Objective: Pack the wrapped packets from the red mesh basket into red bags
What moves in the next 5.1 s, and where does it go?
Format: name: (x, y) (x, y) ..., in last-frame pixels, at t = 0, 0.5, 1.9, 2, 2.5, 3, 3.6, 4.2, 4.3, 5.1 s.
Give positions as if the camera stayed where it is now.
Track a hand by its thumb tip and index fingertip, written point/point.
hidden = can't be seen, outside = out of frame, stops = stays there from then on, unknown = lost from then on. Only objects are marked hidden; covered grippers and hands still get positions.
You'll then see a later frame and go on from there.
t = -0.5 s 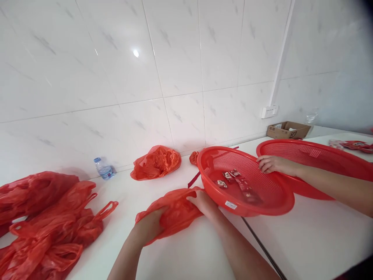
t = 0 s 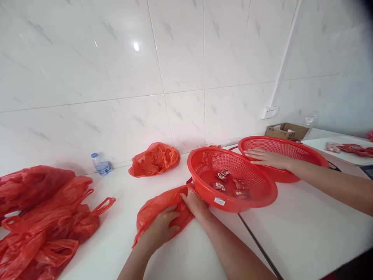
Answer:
red plastic bag with handles: (163, 210) (160, 215) hidden hidden hidden (165, 203) (167, 207) (167, 205) (168, 204) (167, 207)
bunch of dark red and white wrapped packets: (221, 181) (221, 181) (221, 181) (221, 181) (239, 202) (235, 192) (166, 208) stops
bunch of red wrapped packets: (241, 189) (241, 189) (241, 189) (241, 189) (241, 189) (241, 189) (253, 208) (264, 224) (259, 216) (171, 199)
left hand: (176, 226)/(182, 220) (143, 215)/(142, 219) unknown
right hand: (182, 194)/(187, 188) (177, 201)/(177, 197) (251, 200)/(247, 191) (250, 196)/(246, 187) (246, 223)/(231, 188) (239, 196)/(232, 196) (180, 191)/(162, 184) (281, 245)/(256, 208) (269, 234)/(252, 211) (171, 197)/(167, 178)

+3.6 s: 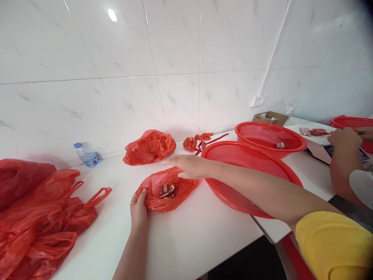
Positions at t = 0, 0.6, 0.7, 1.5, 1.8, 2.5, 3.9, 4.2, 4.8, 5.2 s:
red plastic bag with handles: (167, 191) (167, 189) (168, 187) (168, 190) (167, 189) (166, 188) (174, 182) (186, 196) (176, 203) (177, 198)
red mesh basket: (248, 177) (248, 177) (248, 177) (248, 177) (248, 177) (258, 182) (272, 179) stops
bunch of red wrapped packets: (255, 195) (253, 196) (249, 190) (171, 182) (174, 185) (174, 185) hidden hidden hidden hidden
left hand: (147, 188)/(147, 188) (151, 188)/(149, 189) (151, 189)/(149, 189) (148, 189)/(148, 188) (148, 188)/(148, 188) (150, 188)/(149, 187) (144, 169)/(145, 159) (127, 170)/(127, 158) (121, 210)/(111, 181) (164, 202)/(166, 183)
right hand: (181, 174)/(164, 168) (267, 210)/(247, 184) (258, 203)/(243, 187) (175, 179)/(168, 162) (200, 211)/(192, 196) (278, 225)/(255, 210) (204, 170)/(201, 160) (201, 166)/(203, 146) (213, 193)/(226, 169) (182, 189)/(180, 175)

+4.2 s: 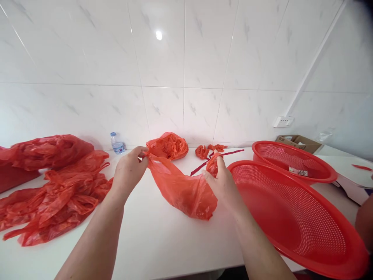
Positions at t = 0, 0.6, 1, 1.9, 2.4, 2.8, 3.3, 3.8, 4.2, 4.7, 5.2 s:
red plastic bag with handles: (188, 193) (178, 197) (180, 195) (180, 189) (180, 192) (179, 197) (183, 198) stops
left hand: (146, 160)/(148, 151) (136, 189)/(133, 166) (168, 195)/(173, 180) (165, 176)/(173, 178) (170, 181)/(169, 179) (173, 182)/(172, 180) (183, 191)/(176, 172) (175, 180)/(179, 184) (176, 181)/(180, 179) (174, 180)/(179, 178) (177, 182)/(183, 181)
right hand: (205, 170)/(211, 154) (211, 196)/(228, 179) (186, 188)/(186, 176) (195, 173)/(193, 178) (199, 170)/(197, 184) (186, 178)/(179, 177) (185, 176)/(187, 187) (189, 174)/(180, 181) (185, 180)/(181, 179) (188, 180)/(188, 181) (185, 185)/(185, 183)

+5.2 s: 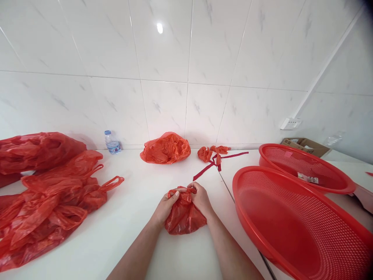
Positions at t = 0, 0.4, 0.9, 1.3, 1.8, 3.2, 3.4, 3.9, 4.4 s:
red plastic bag with handles: (185, 213) (186, 213) (187, 211) (188, 200) (188, 206) (52, 218) stops
left hand: (179, 191)/(186, 189) (182, 194)/(187, 193) (180, 191)/(185, 192) (166, 186)/(169, 197) (191, 212)/(185, 186) unknown
right hand: (188, 193)/(188, 190) (190, 192)/(186, 188) (200, 184)/(201, 181) (211, 183)/(211, 180) (191, 189)/(190, 190) (193, 185)/(191, 189) (196, 183)/(193, 182) (199, 165)/(201, 157) (204, 162)/(205, 156)

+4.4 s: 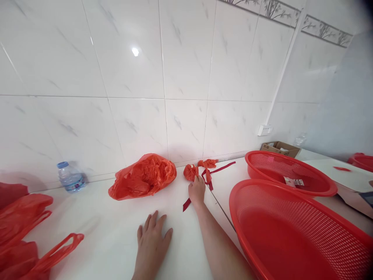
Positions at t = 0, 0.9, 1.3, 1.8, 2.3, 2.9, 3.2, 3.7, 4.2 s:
small crumpled red bag: (191, 173) (161, 238) (168, 245) (169, 244) (173, 244) (172, 249) (171, 249) (170, 231) (201, 173)
left hand: (166, 229)/(165, 217) (161, 242)/(149, 222) (164, 242)/(156, 223) (163, 239)/(160, 230) (168, 247)/(166, 244) (168, 248)/(162, 250) (166, 246)/(159, 249) (160, 239)/(156, 229) (168, 236)/(170, 238)
right hand: (194, 184)/(194, 175) (170, 248)/(171, 237) (182, 233)/(179, 236) (186, 230)/(188, 233) (182, 240)/(179, 242) (182, 245)/(182, 245) (180, 244)/(180, 244) (180, 229)/(183, 213) (200, 179)/(209, 175)

